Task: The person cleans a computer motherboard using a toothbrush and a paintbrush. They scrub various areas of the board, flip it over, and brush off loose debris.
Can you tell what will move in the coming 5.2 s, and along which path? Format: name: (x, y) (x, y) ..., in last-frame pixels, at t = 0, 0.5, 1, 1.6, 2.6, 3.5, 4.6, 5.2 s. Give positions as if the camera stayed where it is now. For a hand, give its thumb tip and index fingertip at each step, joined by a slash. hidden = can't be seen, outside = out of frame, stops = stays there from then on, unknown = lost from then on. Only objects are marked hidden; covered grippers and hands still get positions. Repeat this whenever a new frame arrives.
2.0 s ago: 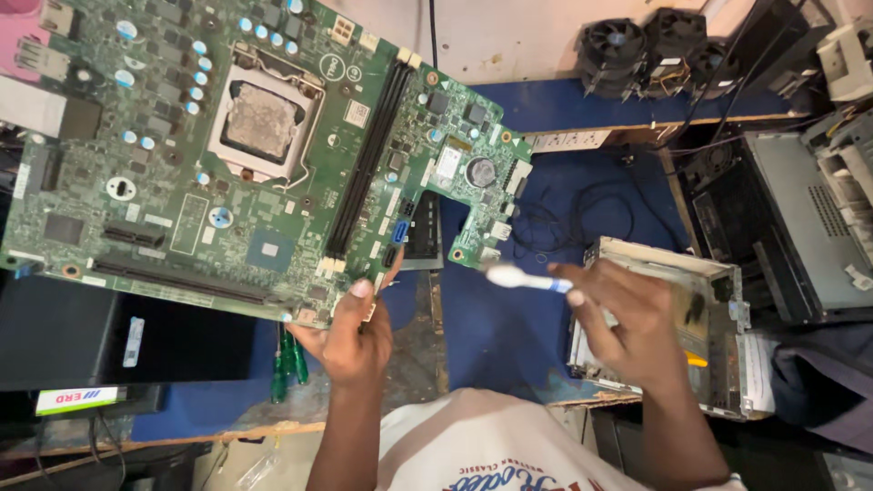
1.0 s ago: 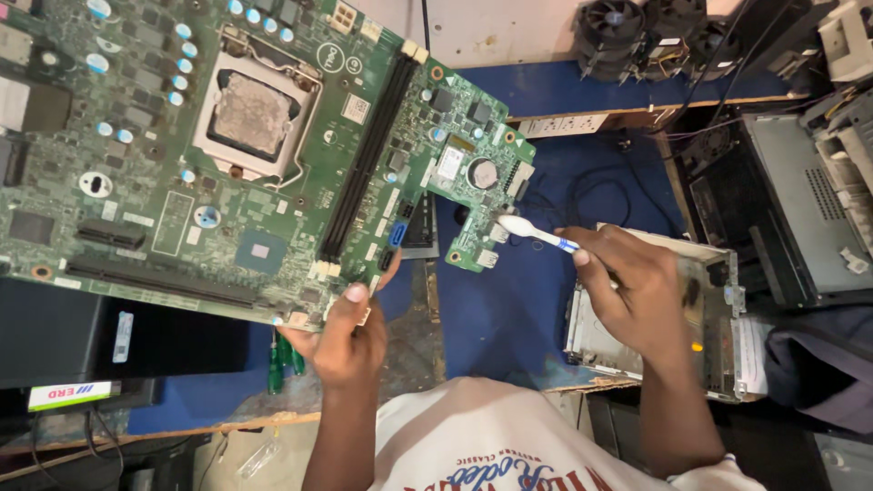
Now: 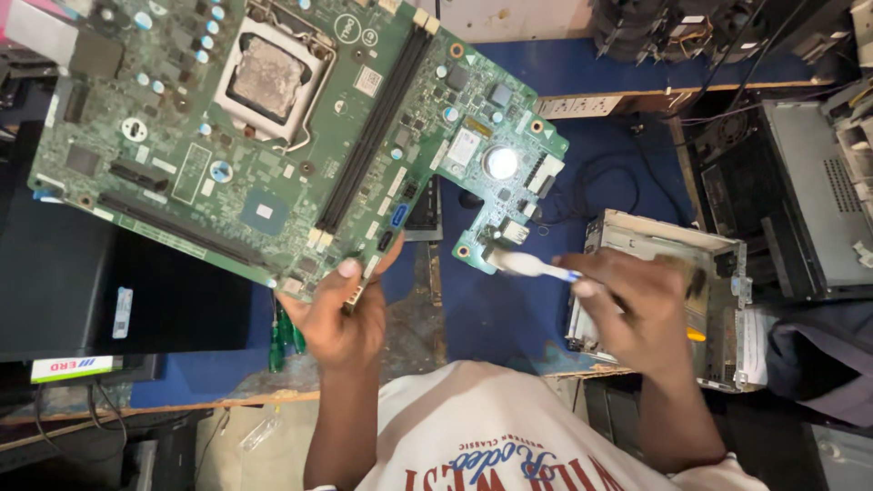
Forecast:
green Dell motherboard: (266, 134) (247, 138) (250, 146) (259, 149) (258, 150) (268, 159) (253, 160) (266, 150)
white and blue toothbrush: (565, 274) (564, 272) (584, 210) (565, 216) (595, 199) (605, 187) (600, 198) (612, 165)
left hand: (351, 272)/(285, 209) (363, 276)/(291, 219) (364, 280)/(284, 228) (369, 276)/(292, 234) (368, 280)/(296, 235) (365, 289)/(310, 249) (347, 298)/(261, 248) (345, 293)/(263, 241)
right hand: (571, 279)/(559, 265) (587, 264)/(577, 253) (599, 226)/(596, 224) (578, 220)/(577, 205) (610, 199)/(608, 190) (613, 190)/(617, 189) (621, 197)/(614, 184) (613, 171)/(634, 135)

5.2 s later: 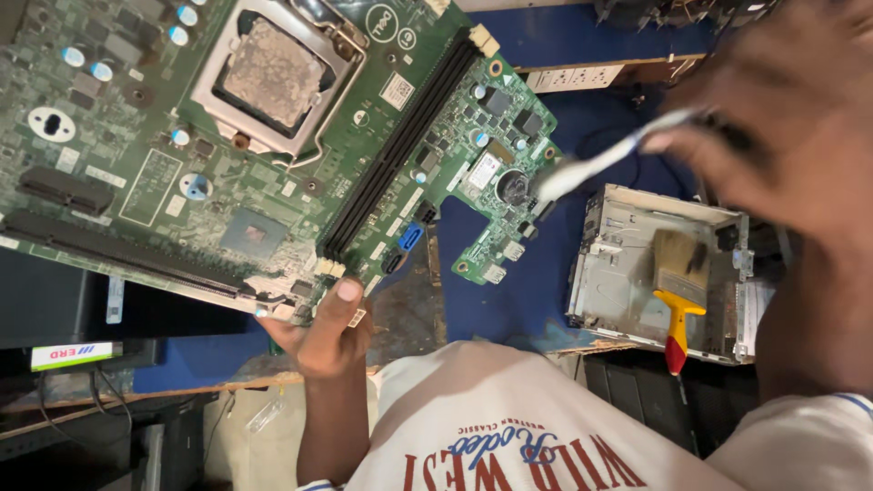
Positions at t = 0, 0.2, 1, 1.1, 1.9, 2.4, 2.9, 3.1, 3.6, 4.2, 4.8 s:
green Dell motherboard: (254, 134) (263, 133) (258, 131) (260, 132) (215, 147) (245, 145) (218, 148) (214, 124) (352, 140) (345, 139) (318, 133)
white and blue toothbrush: (630, 145) (623, 171) (590, 201) (607, 180) (608, 235) (585, 237) (612, 222) (637, 216) (595, 242) (608, 223) (636, 197)
left hand: (345, 287)/(255, 232) (346, 289)/(263, 240) (347, 284)/(272, 234) (345, 284)/(267, 234) (346, 290)/(242, 271) (365, 291)/(358, 293) (353, 283)/(302, 285) (305, 284)/(248, 227) (317, 243)/(318, 196) (315, 242)/(320, 199) (317, 250)/(309, 195)
right hand: (632, 152)/(656, 111) (641, 162)/(663, 125) (610, 192)/(634, 166) (611, 179)/(635, 145) (623, 234)/(641, 236) (597, 246)/(620, 241) (631, 229)/(650, 233) (646, 216)/(644, 233) (614, 232)/(618, 240) (610, 232)/(615, 234) (661, 207)/(660, 220)

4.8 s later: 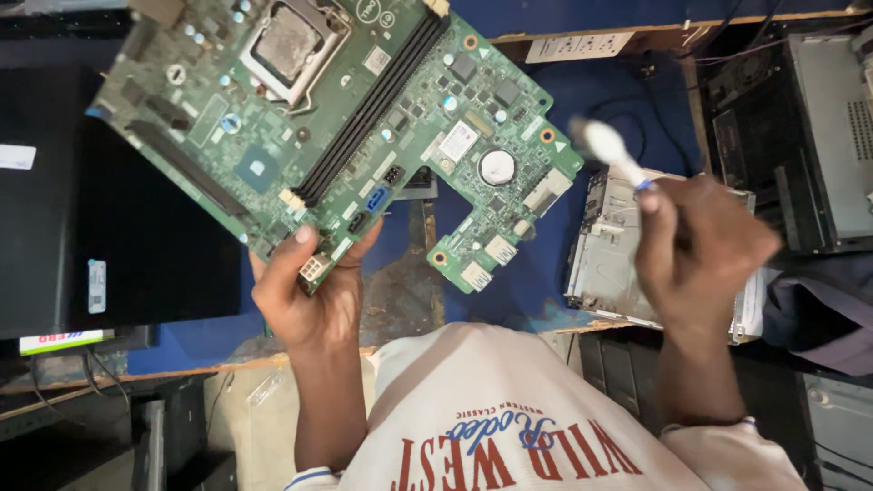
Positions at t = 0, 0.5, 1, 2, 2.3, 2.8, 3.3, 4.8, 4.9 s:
green Dell motherboard: (300, 106) (260, 112) (241, 123) (254, 247) (240, 239) (220, 229) (198, 210) (179, 180) (178, 171)
white and blue toothbrush: (636, 177) (637, 181) (559, 233) (469, 142) (486, 149) (493, 221) (498, 252) (558, 178) (560, 179)
left hand: (302, 233)/(293, 174) (312, 259)/(260, 192) (339, 283)/(265, 245) (416, 311)/(403, 303) (422, 308)/(419, 308) (410, 312)/(421, 323) (340, 358)/(391, 312) (352, 279)/(269, 260) (351, 277)/(271, 252)
right hand: (662, 189)/(660, 202) (652, 191)/(660, 203) (577, 233)/(592, 235) (463, 180)/(457, 196) (479, 184)/(479, 203) (508, 235)/(505, 242) (515, 259)/(516, 262) (571, 173)/(573, 178) (572, 174)/(574, 180)

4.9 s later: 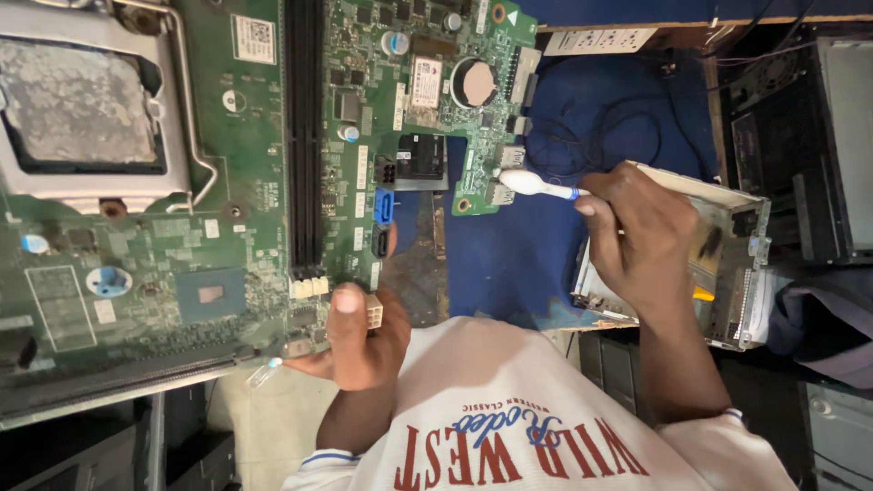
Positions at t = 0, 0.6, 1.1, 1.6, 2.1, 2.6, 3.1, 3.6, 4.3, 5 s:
green Dell motherboard: (177, 184) (193, 187) (205, 190) (207, 186) (206, 182) (219, 182) (214, 158) (194, 154) (214, 144) (206, 150)
white and blue toothbrush: (570, 192) (583, 206) (568, 188) (552, 192) (600, 173) (583, 184) (594, 205) (598, 242) (564, 247) (593, 234)
left hand: (355, 290)/(274, 263) (372, 296)/(310, 284) (376, 300)/(319, 291) (379, 303)/(331, 295) (373, 297)/(308, 282) (378, 305)/(306, 284) (361, 290)/(301, 283) (363, 283)/(349, 286) (358, 285)/(328, 282) (356, 286)/(345, 294)
right hand: (583, 188)/(585, 193) (593, 192)/(601, 200) (590, 188)/(599, 192) (575, 189)/(581, 193) (609, 162)/(622, 174) (617, 171)/(619, 179) (608, 203)/(618, 210) (614, 238)/(623, 243) (573, 253)/(588, 250) (605, 234)/(614, 247)

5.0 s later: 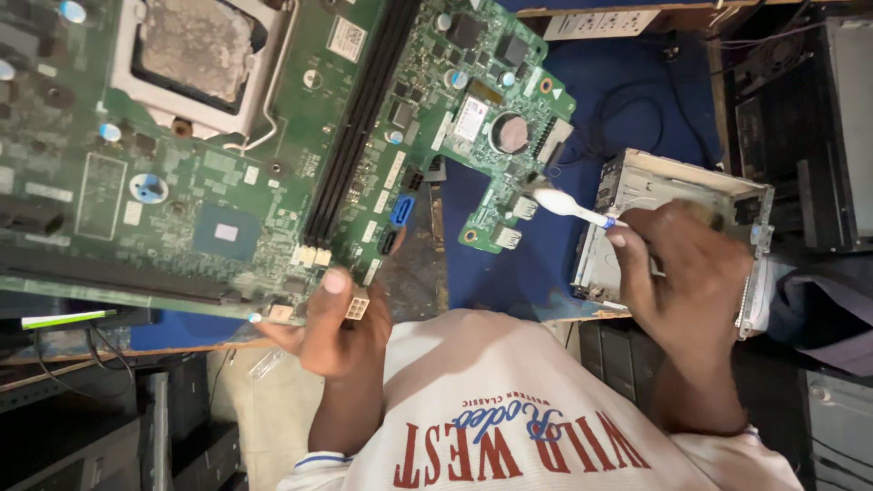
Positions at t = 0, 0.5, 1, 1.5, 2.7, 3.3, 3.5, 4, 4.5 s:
green Dell motherboard: (211, 130) (196, 129) (221, 134) (235, 151) (246, 140) (250, 213) (224, 212) (228, 182) (231, 157)
white and blue toothbrush: (604, 221) (657, 234) (607, 198) (595, 184) (565, 194) (519, 213) (523, 250) (607, 136) (629, 138)
left hand: (362, 271)/(351, 279) (345, 273)/(332, 278) (358, 271)/(316, 273) (361, 289)/(264, 273) (360, 284)/(305, 268) (405, 315)/(401, 286) (382, 314)/(387, 288) (373, 290)/(365, 296) (361, 278)/(350, 293)
right hand: (617, 221)/(626, 235) (660, 218)/(659, 226) (624, 202)/(633, 212) (615, 180)/(637, 186) (577, 211)/(585, 211) (520, 223)/(515, 240) (523, 239)/(521, 249) (617, 164)/(615, 169) (641, 150)/(639, 162)

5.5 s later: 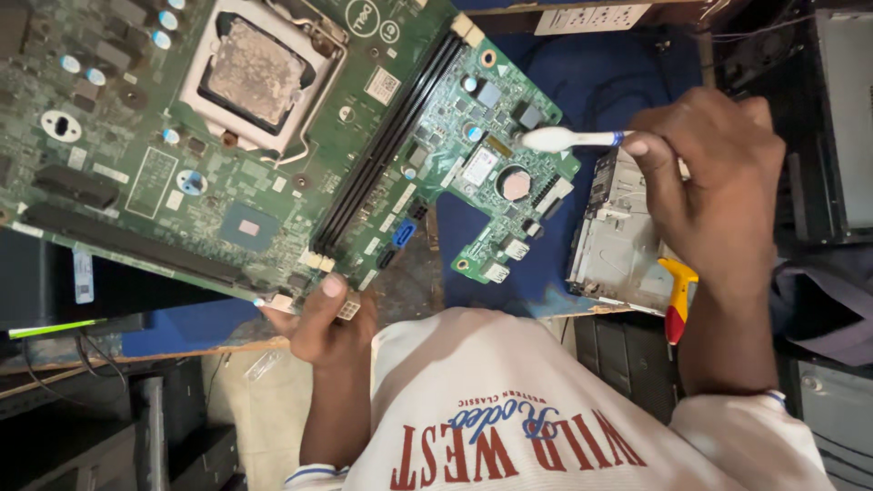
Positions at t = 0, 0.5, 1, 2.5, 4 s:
green Dell motherboard: (248, 136) (263, 128) (301, 135) (349, 139) (308, 150)
white and blue toothbrush: (611, 138) (623, 182) (624, 160) (617, 176) (549, 185)
left hand: (359, 269)/(340, 281) (321, 275)/(265, 223) (326, 263)/(285, 203) (364, 273)/(338, 251) (372, 291)/(312, 246)
right hand: (632, 144)/(640, 157) (644, 174)/(646, 173) (638, 157)/(651, 161) (644, 183)/(648, 173) (557, 212)/(572, 208)

